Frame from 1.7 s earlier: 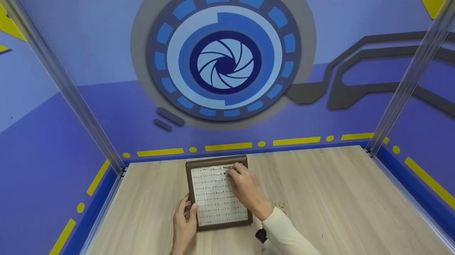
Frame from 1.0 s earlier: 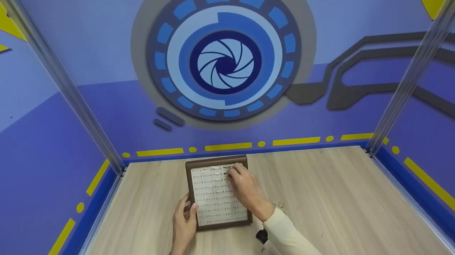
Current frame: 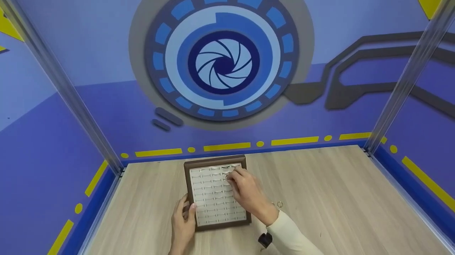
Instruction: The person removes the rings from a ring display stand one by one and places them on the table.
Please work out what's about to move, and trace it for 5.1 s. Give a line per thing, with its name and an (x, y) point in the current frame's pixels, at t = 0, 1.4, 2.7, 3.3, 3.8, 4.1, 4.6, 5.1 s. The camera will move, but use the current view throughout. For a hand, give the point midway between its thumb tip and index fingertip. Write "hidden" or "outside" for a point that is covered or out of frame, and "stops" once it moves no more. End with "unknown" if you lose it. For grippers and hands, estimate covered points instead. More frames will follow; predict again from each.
dark metal ring: (227, 177) (254, 195) (271, 212) (274, 219) (274, 220) (275, 220) (275, 220) hidden
right hand: (231, 182) (258, 200) (275, 216) (277, 222) (278, 224) (276, 225) (276, 224) (265, 212)

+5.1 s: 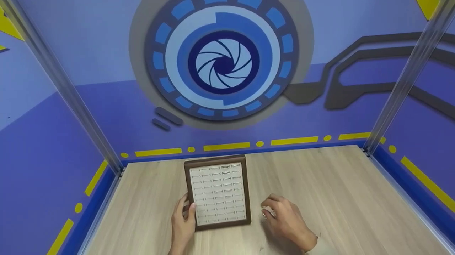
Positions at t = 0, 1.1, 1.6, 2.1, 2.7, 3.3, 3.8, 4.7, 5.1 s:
right hand: (265, 211) (236, 183) (232, 177) (229, 172) (228, 170) (227, 169) (229, 170) (230, 171) (231, 174)

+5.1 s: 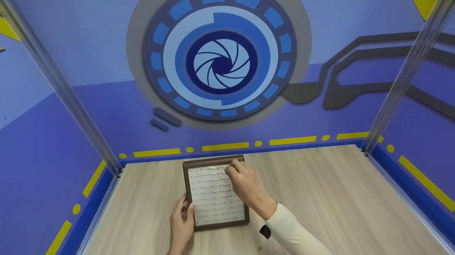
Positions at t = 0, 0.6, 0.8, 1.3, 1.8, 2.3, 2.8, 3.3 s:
dark patterned metal ring: (226, 171) (234, 183) (239, 186) (252, 192) (265, 200) (273, 205) (279, 212) (281, 218)
right hand: (230, 174) (238, 186) (242, 188) (255, 195) (269, 203) (276, 210) (282, 215) (284, 221)

